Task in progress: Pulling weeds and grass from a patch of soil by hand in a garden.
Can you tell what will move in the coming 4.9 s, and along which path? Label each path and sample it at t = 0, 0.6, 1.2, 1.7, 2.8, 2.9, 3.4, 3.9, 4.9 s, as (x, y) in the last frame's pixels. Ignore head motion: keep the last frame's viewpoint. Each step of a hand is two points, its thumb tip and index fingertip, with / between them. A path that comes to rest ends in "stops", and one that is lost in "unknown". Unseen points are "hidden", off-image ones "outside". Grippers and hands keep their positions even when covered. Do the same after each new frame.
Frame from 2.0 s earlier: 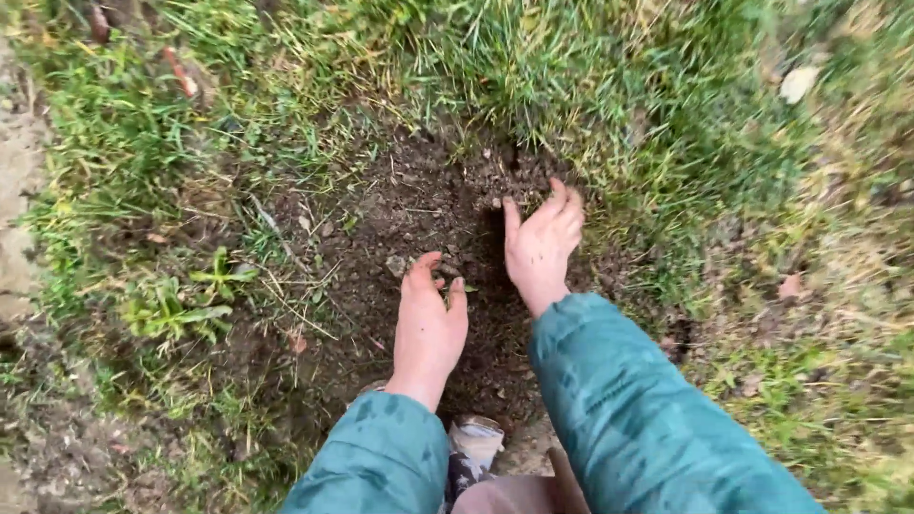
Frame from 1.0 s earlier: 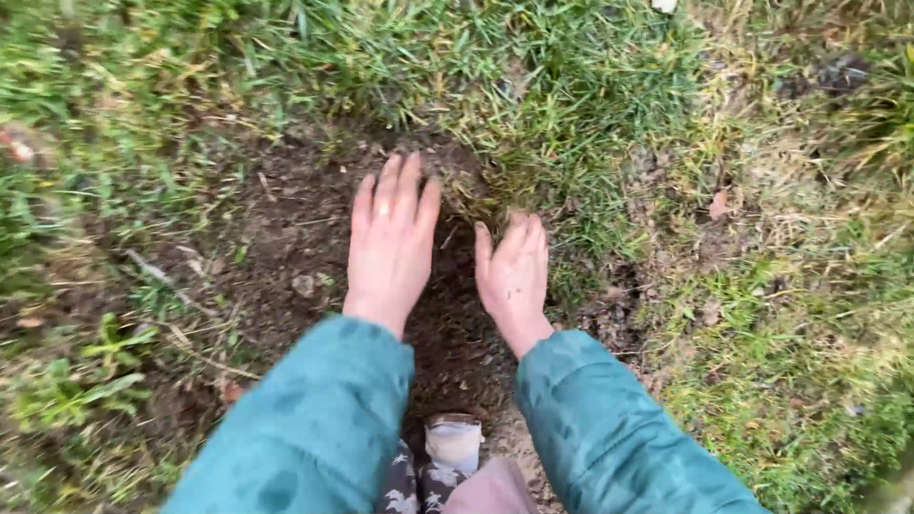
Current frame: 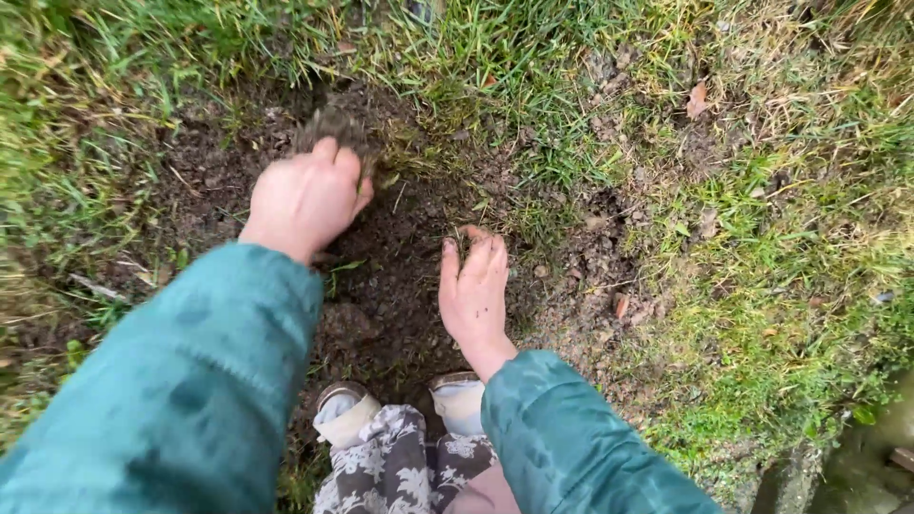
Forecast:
soil clod with sparse grass and roots: (333, 136) (295, 228) (321, 125) (294, 96) (387, 198) (360, 240) (332, 256) (359, 294) (67, 436)
left hand: (367, 183)/(338, 176) (71, 203)/(130, 244) unknown
right hand: (453, 246)/(463, 236) (247, 206)/(291, 181) unknown

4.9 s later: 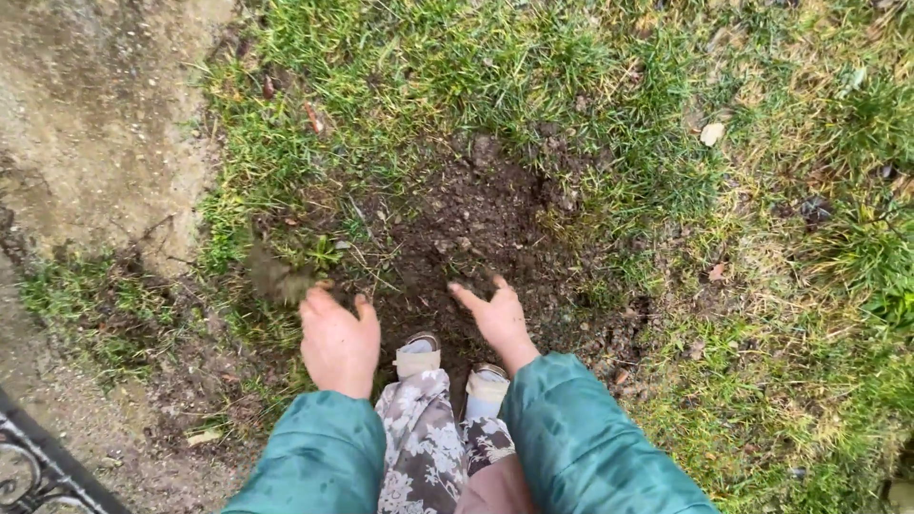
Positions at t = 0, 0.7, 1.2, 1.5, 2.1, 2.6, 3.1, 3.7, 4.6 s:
small yellowish grass tuft: (558, 226) (558, 226) (559, 201) (551, 215) (533, 204) (554, 234) (524, 235) (486, 236) (236, 293)
small muddy grass tuft: hidden hidden hidden hidden (591, 185) (590, 203) (595, 204) (547, 243) (335, 260)
left hand: (359, 303)/(316, 293) (503, 277)/(500, 261) (504, 255)/(503, 241) (536, 232)/(541, 203) (533, 203)/(537, 215) (545, 249)/(545, 220) (562, 233)/(559, 232) (481, 253)/(457, 245) (268, 316)/(253, 313)
right hand: (451, 288)/(493, 281) (535, 246)/(566, 220) (528, 212)/(547, 212) (533, 228)/(544, 236) (585, 195)/(597, 192) (586, 205)/(590, 203) (588, 201)/(593, 198) (538, 256)/(535, 258) (323, 292)/(331, 269)

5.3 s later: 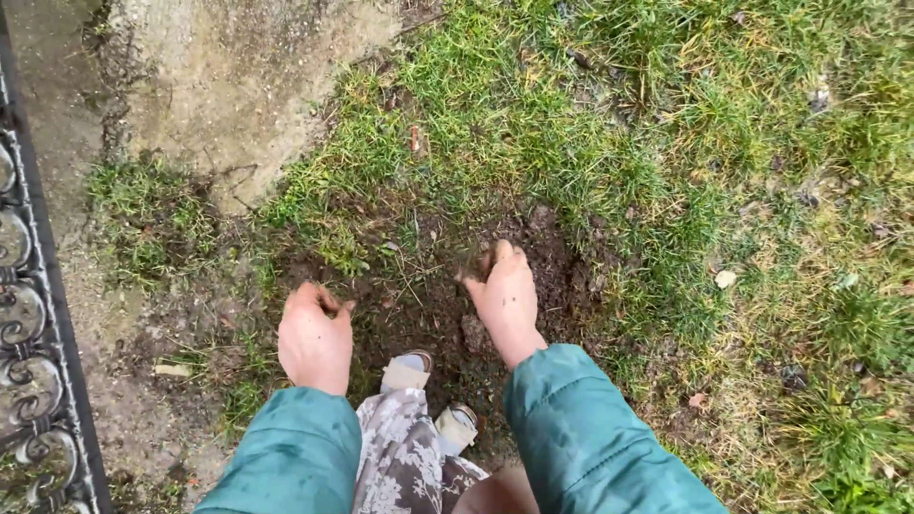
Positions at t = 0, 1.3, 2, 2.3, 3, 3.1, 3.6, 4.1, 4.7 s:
small muddy weed sprig: hidden (485, 302) (495, 295) (507, 311) (491, 271) hidden hidden hidden hidden
left hand: (349, 307)/(335, 313) (432, 321)/(438, 319) (443, 318)/(448, 319) (447, 322)/(449, 320) (407, 267)/(387, 240) (406, 275)/(386, 247) (442, 280)/(425, 253) (458, 260)/(450, 253) (480, 207)/(461, 190)
right hand: (462, 276)/(488, 272) (484, 316)/(494, 325) (495, 305)/(494, 309) (503, 325)/(519, 315) (493, 283)/(491, 264) (495, 296)/(505, 278) (542, 306)/(540, 296) (511, 294)/(515, 284) (479, 236)/(498, 210)

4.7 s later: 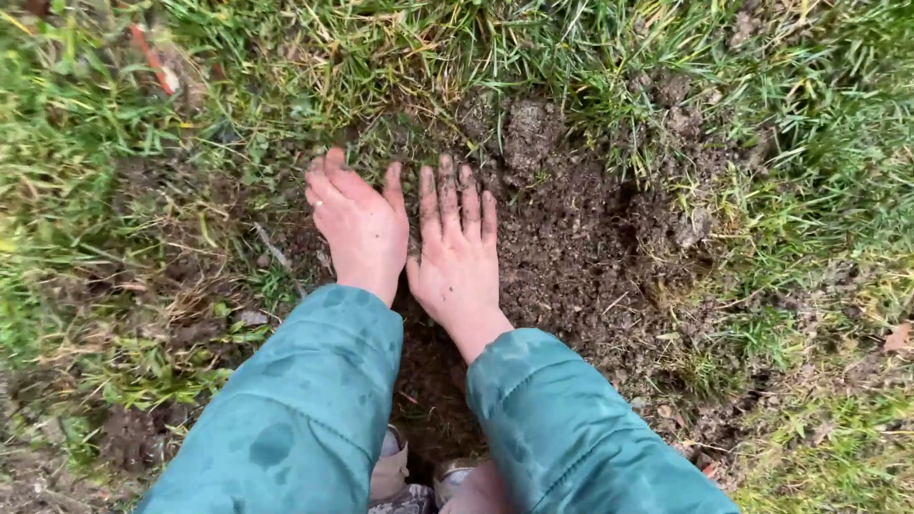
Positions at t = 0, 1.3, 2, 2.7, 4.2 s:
soil clod with green weed blades: (393, 154) (376, 285) outside hidden hidden
left hand: (389, 171)/(332, 155) (336, 291)/(324, 312) unknown
right hand: (413, 239)/(425, 171) (391, 283)/(402, 246) (312, 364)/(390, 297) (546, 250)/(581, 225) (598, 73)/(611, 55)

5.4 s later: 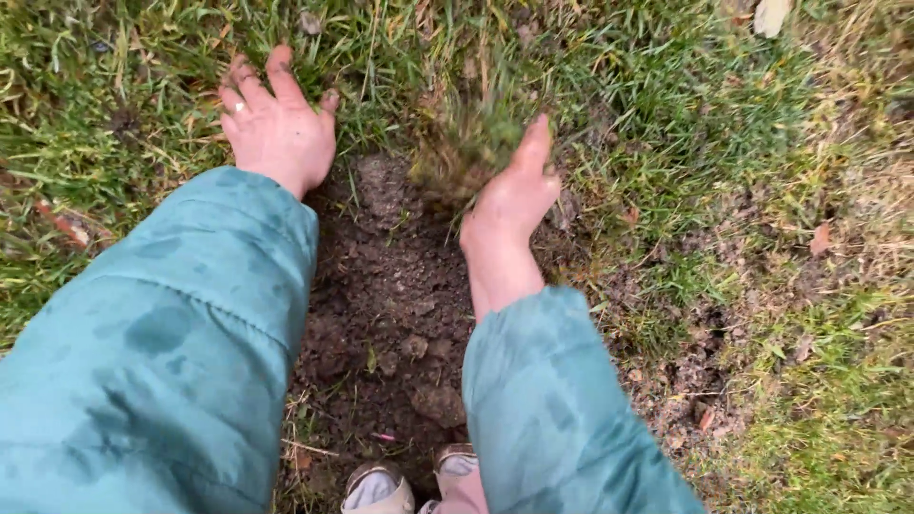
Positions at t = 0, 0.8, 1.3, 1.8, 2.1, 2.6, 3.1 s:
large green grass clump with soil: (468, 146) (373, 40) hidden hidden hidden hidden hidden
left hand: (329, 97)/(278, 52) (351, 345)/(407, 184) outside unknown
right hand: (544, 121)/(523, 145) outside/(494, 132) unknown

